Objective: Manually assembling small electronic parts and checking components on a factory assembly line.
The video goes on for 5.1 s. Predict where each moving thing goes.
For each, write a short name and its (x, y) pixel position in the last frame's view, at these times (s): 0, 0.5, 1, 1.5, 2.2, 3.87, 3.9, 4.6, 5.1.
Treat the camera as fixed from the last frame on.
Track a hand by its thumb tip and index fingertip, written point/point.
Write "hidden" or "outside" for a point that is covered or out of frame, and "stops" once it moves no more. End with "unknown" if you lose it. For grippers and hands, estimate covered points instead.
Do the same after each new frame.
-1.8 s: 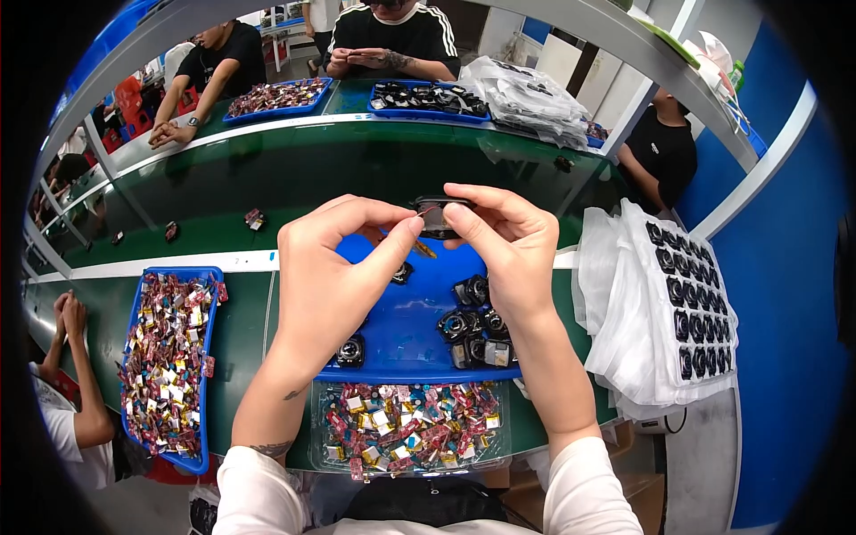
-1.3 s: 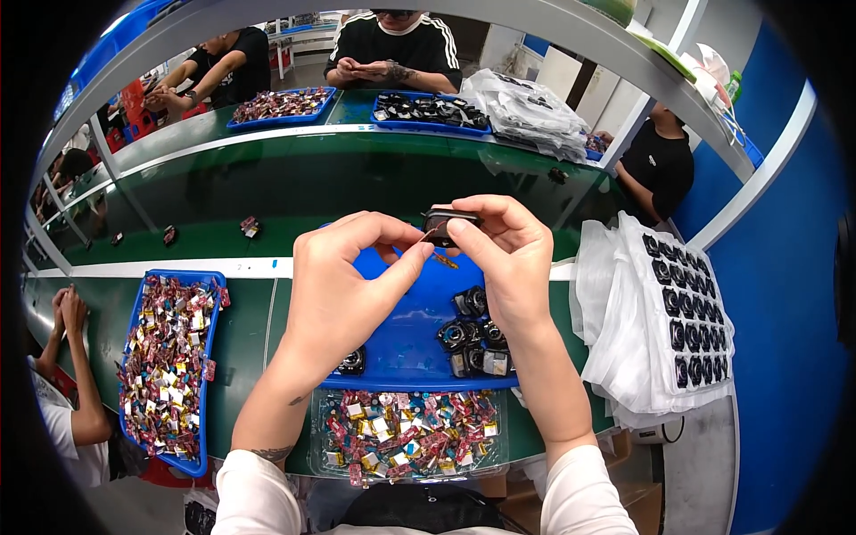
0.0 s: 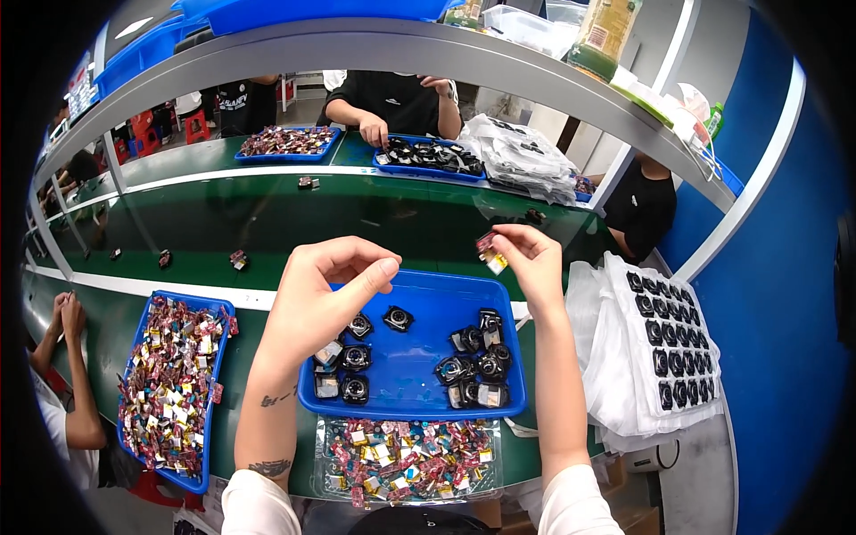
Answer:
black casing with red circuit board: (491, 249) (512, 274) (445, 286) stops
red circuit board with battery: hidden hidden hidden (369, 450) (452, 283) hidden hidden hidden hidden
left hand: (394, 264)/(395, 262) (401, 266)/(398, 266) (407, 264)/(395, 285) (409, 270)/(397, 277) (432, 307)/(429, 294) (465, 307)/(459, 297) (467, 308)/(464, 296) (358, 252)/(363, 246) (317, 240)/(331, 235)
right hand: (496, 239)/(495, 228) (522, 263)/(525, 261) (372, 480)/(343, 463) (387, 442)/(370, 438) (466, 282)/(476, 267) (487, 295)/(482, 285) (489, 297)/(483, 286) (425, 285)/(429, 271) (429, 306)/(424, 303)

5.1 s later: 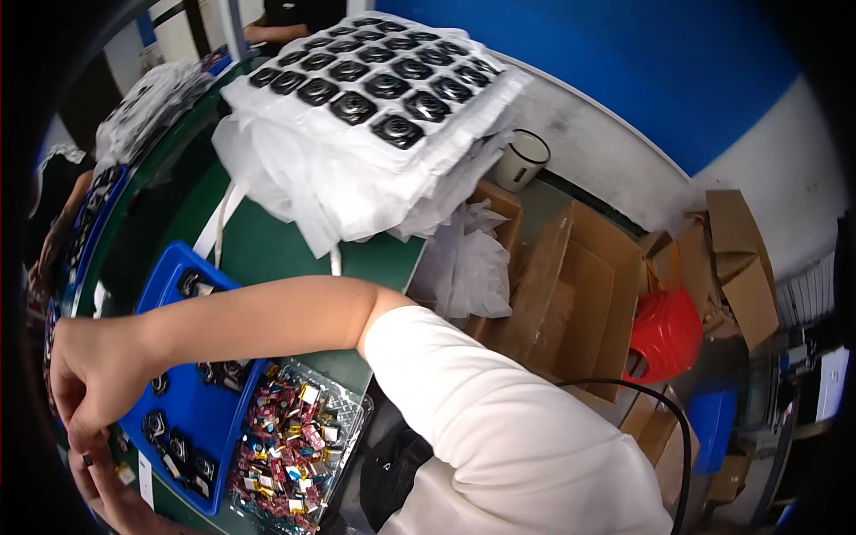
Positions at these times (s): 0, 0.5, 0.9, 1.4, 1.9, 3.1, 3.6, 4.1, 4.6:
red circuit board with battery: hidden (97, 461) (107, 437) (106, 395) (124, 402) (113, 434) (78, 443) (85, 446) (88, 438)
left hand: (82, 449)/(82, 429) (100, 443)/(96, 434) (106, 418)/(110, 410) (102, 406)/(89, 402) (123, 408)/(109, 402) (114, 434)/(94, 435) unknown
right hand: (89, 444)/(92, 437) (191, 472)/(188, 459) (103, 400)/(107, 393) (96, 370)/(97, 364) (118, 392)/(115, 392) (113, 416)/(99, 429) (209, 435)/(203, 426) (215, 340)/(198, 348) (219, 354)/(192, 348)

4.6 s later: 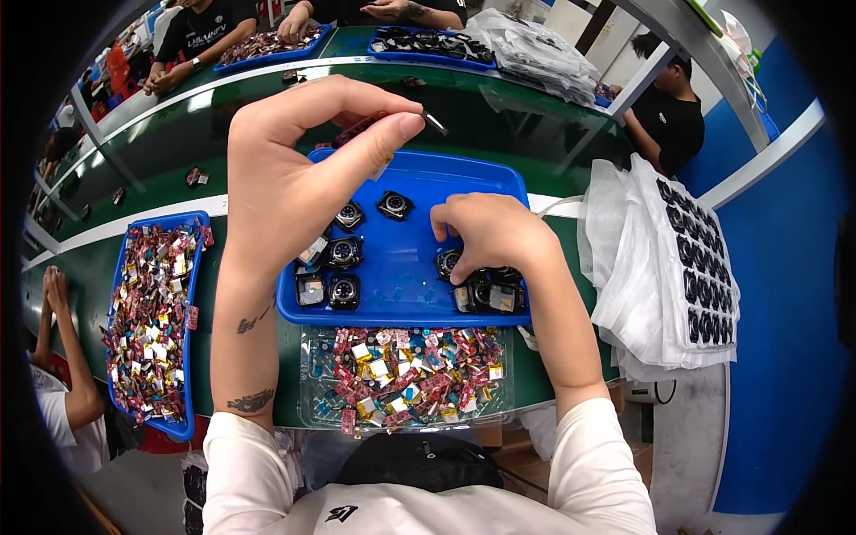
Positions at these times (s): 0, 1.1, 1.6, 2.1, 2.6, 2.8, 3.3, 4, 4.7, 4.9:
red circuit board with battery: (358, 130) (388, 156) (401, 170) (399, 172) (393, 169) (399, 170) (449, 144) (454, 156) (464, 152) (467, 150)
black plastic casing: (451, 263) (460, 156) (453, 176) (449, 178) (441, 172) (442, 171) (471, 145) (462, 139) (469, 152) (472, 150)
left hand: (401, 123)/(407, 108) (418, 161)/(410, 160) (417, 174)/(405, 173) (416, 173)/(405, 171) (414, 166)/(400, 166) (419, 167)/(408, 162) (434, 159)/(423, 152) (431, 143)/(416, 163) (308, 59)/(314, 86) (302, 58)/(311, 78)
right hand: (457, 259)/(445, 227) (436, 169)/(428, 140) (429, 184)/(411, 166) (425, 187)/(409, 168) (430, 180)/(407, 158) (438, 167)/(411, 149) (472, 136)/(449, 116) (462, 149)/(454, 117) (473, 149)/(476, 149) (476, 147)/(482, 141)

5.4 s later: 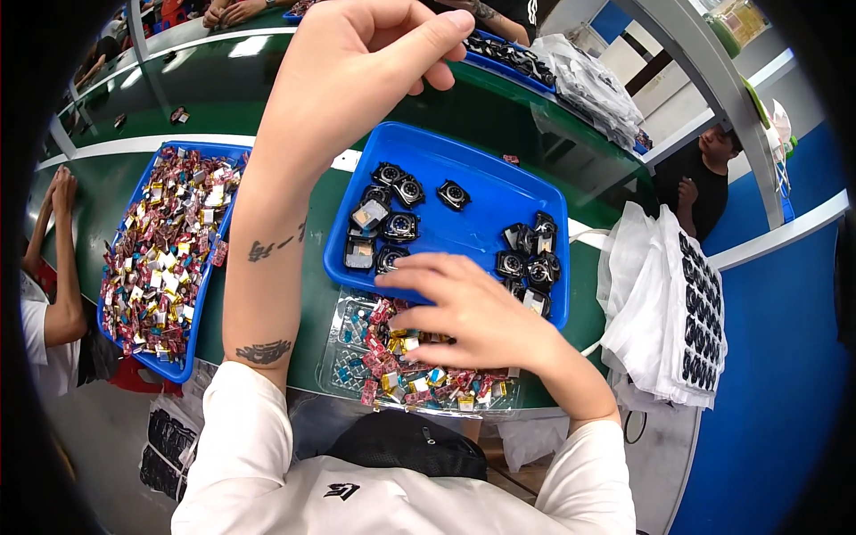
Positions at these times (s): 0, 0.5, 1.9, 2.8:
red circuit board with battery: hidden (402, 339) (544, 209) (560, 161)
left hand: (464, 23)/(449, 53) (480, 33)/(467, 59) (537, 209)/(525, 193) (552, 160)/(551, 169)
right hand: (418, 357)/(400, 324) (415, 349)/(413, 338) (559, 212)/(557, 198) (540, 192)/(558, 190)

